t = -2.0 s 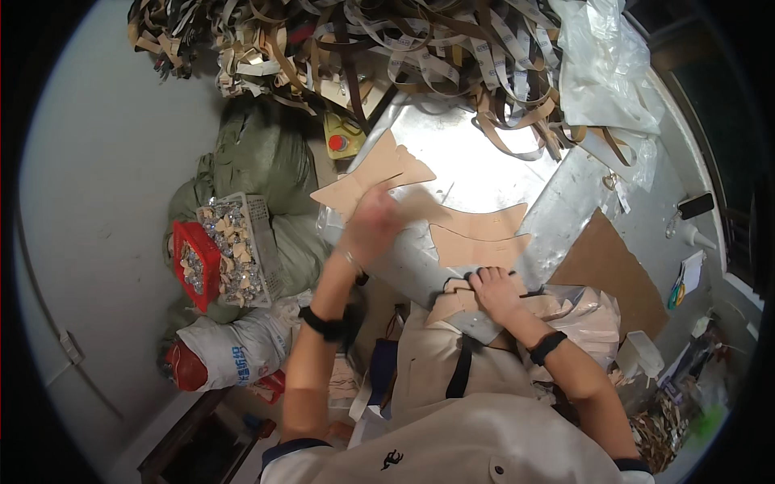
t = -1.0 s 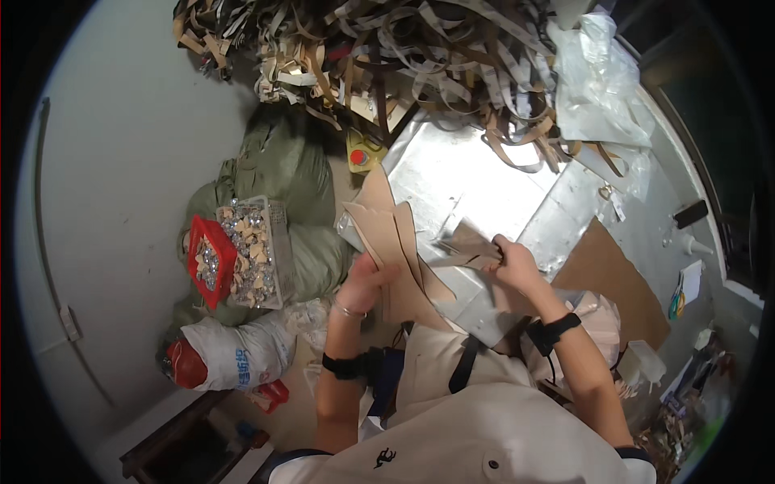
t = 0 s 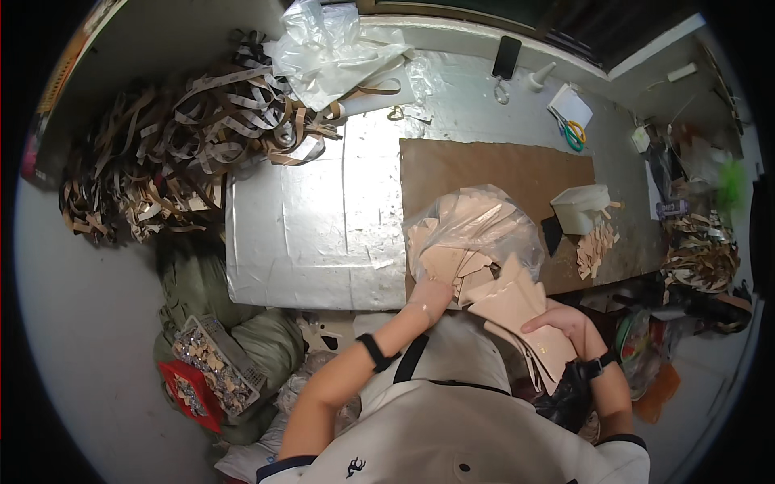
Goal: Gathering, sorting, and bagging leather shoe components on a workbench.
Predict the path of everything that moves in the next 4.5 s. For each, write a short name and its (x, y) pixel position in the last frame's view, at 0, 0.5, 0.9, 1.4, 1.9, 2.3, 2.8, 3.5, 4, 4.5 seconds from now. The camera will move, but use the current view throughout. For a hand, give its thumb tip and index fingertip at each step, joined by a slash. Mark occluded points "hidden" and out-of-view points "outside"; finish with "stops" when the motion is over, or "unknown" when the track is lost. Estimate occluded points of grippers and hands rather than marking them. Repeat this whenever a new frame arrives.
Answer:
stack of tan leather cutouts: (523, 317) (513, 257) hidden hidden hidden hidden hidden hidden hidden hidden
clear plastic bag of leather pieces: (472, 240) (463, 255) (459, 255) (442, 284) (442, 277) (457, 278) (454, 252) (452, 256) (458, 247) (447, 243)
left hand: (439, 308)/(443, 296) (459, 343)/(455, 337) (399, 319)/(401, 316) (436, 325)/(448, 316) (475, 266)/(469, 258) (480, 240)/(475, 237) (436, 228)/(429, 229) (442, 243)/(437, 235) (467, 238)/(468, 227) (456, 235)/(455, 226)
right hand: (526, 330)/(514, 305) (517, 230)/(503, 236) (492, 262)/(501, 229) (493, 318)/(487, 311) (454, 268)/(450, 272) (486, 267)/(484, 262) (475, 252)/(494, 253) (456, 238)/(450, 240) (460, 239)/(468, 231) (467, 256)/(461, 248)

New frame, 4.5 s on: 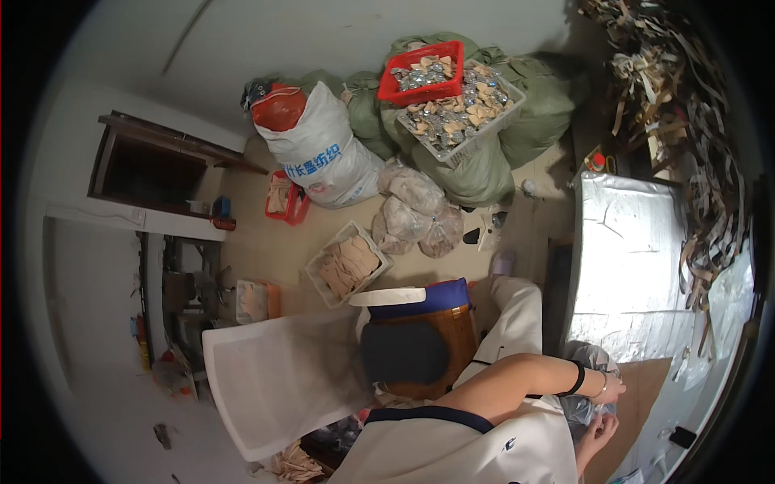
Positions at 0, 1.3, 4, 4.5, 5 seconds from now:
clear plastic bag of leather pieces: (589, 387) (407, 211) hidden hidden hidden
large white plastic basket: hidden hidden (401, 227) (435, 276) (424, 256)
pile of tan leather cutouts: hidden hidden (463, 192) (511, 276) (470, 288)
white mesh-back office chair: (361, 361) (302, 382) (327, 426) (332, 391) (332, 391)
left hand: (603, 401)/(607, 400) (225, 385)/(216, 389) (252, 457)/(235, 464) (351, 323)/(358, 326) (354, 244)/(363, 235)
right hand: (598, 417)/(603, 411) (412, 216)/(421, 215) (441, 222)/(450, 199) (498, 276)/(510, 258) (481, 345)/(494, 332)

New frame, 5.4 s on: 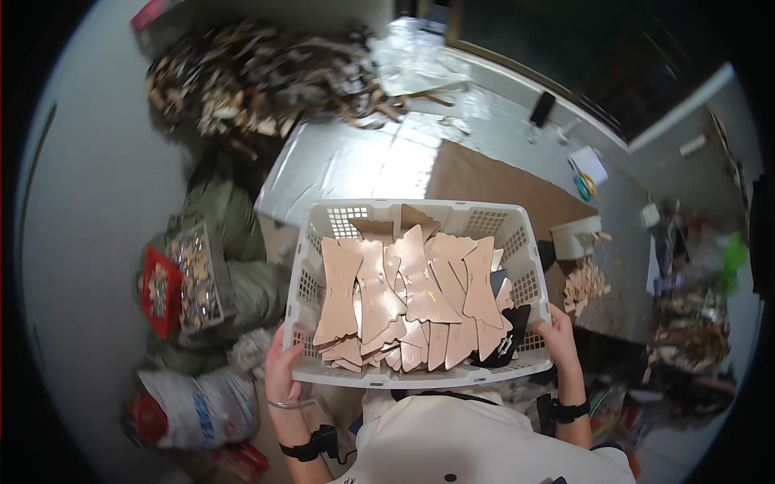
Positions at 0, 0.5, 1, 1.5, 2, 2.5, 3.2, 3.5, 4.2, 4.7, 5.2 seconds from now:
large white plastic basket: (415, 294) (448, 273) (494, 207) (441, 246) (438, 220) (590, 257) (444, 453) outside outside outside outside
pile of tan leather cutouts: (412, 299) (433, 285) (481, 189) (498, 157) stops
left hand: (303, 348)/(299, 321) (367, 251)/(368, 239) (392, 125)/(399, 134) (384, 132)/(386, 142) (348, 72)/(358, 80) (633, 231)/(623, 237) (596, 465)/(590, 478) outside outside outside outside
right hand: (537, 326)/(531, 309) (558, 302)/(554, 304) (616, 220)/(606, 222) (559, 277)/(548, 281) (558, 276)/(547, 273) (557, 395)/(549, 390) (339, 436)/(341, 436) outside outside outside outside

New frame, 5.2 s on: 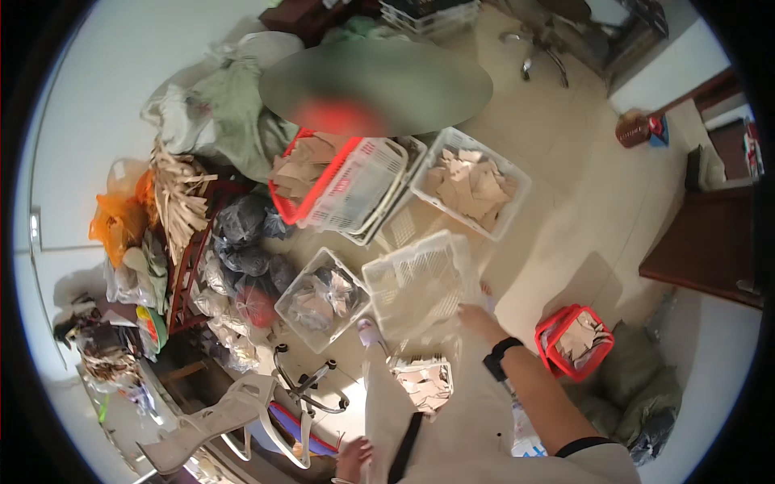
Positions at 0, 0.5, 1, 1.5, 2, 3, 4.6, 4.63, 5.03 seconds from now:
left hand: (361, 451)/(362, 438) (395, 442)/(392, 433) (369, 439)/(368, 432) (379, 454)/(380, 448) (414, 458)/(421, 455) (376, 456)/(381, 454) (360, 475)/(365, 476) (362, 475)/(367, 476) (398, 479)/(399, 479)
right hand: (457, 312)/(462, 300) (531, 279)/(527, 279) (458, 324)/(454, 322) (440, 325)/(438, 326) (412, 355)/(412, 354) (522, 352)/(526, 347) (305, 394)/(313, 394) (305, 395)/(313, 394) (304, 412)/(311, 410)

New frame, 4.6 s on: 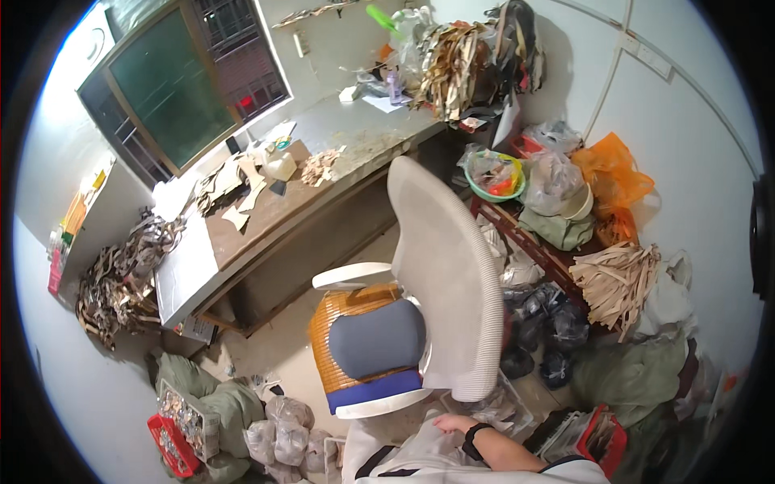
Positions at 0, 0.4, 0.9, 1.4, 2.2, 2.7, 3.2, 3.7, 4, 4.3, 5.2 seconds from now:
white mesh-back office chair: (423, 318) (423, 318) (423, 318) (423, 318) (420, 339) (408, 311) hidden hidden hidden hidden (333, 242)
left hand: (323, 457)/(321, 460) (308, 475)/(308, 475) outside (290, 481)/outside (211, 405)/(213, 407) (210, 390)/(213, 393) (318, 365)/(322, 379) (333, 364)/(333, 374) (273, 321)/(270, 325) (267, 303)/(258, 309) (240, 232)/(241, 227)
right hand: (437, 427)/(430, 427) (414, 421)/(410, 421) (340, 400)/(342, 400) (321, 360)/(323, 358) (346, 304)/(351, 304) (344, 303)/(349, 304) (401, 245)/(407, 243) (398, 249)/(403, 247) (364, 245)/(369, 243) (366, 249)/(373, 248) (288, 170)/(295, 146)

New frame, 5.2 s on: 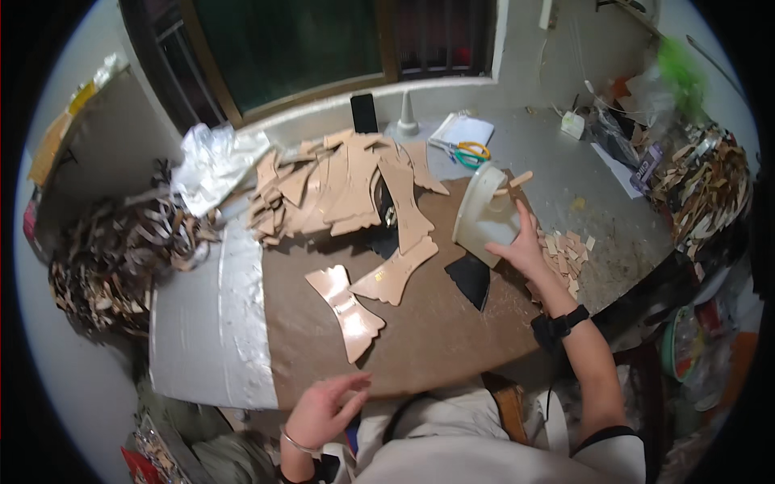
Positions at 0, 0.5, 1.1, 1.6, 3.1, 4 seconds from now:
translucent white glue pot: (487, 213) (476, 231) stops
glossy tan leather cutout: (346, 311) (346, 311) (346, 311) (346, 306) (259, 313) (289, 329)
small stack of tan leather cutouts: hidden hidden hidden hidden (338, 242) (351, 288)
left hand: (362, 395)/(365, 377) (372, 374)/(372, 358) (348, 365)/(344, 349) (358, 334)/(329, 311) (259, 334)/(263, 325) (339, 308)/(321, 296)
right hand: (495, 244)/(524, 197) (512, 229)/(474, 229) (496, 254)/(493, 248) (456, 301)/(449, 277) (336, 275)/(321, 251) (372, 312)/(382, 271)

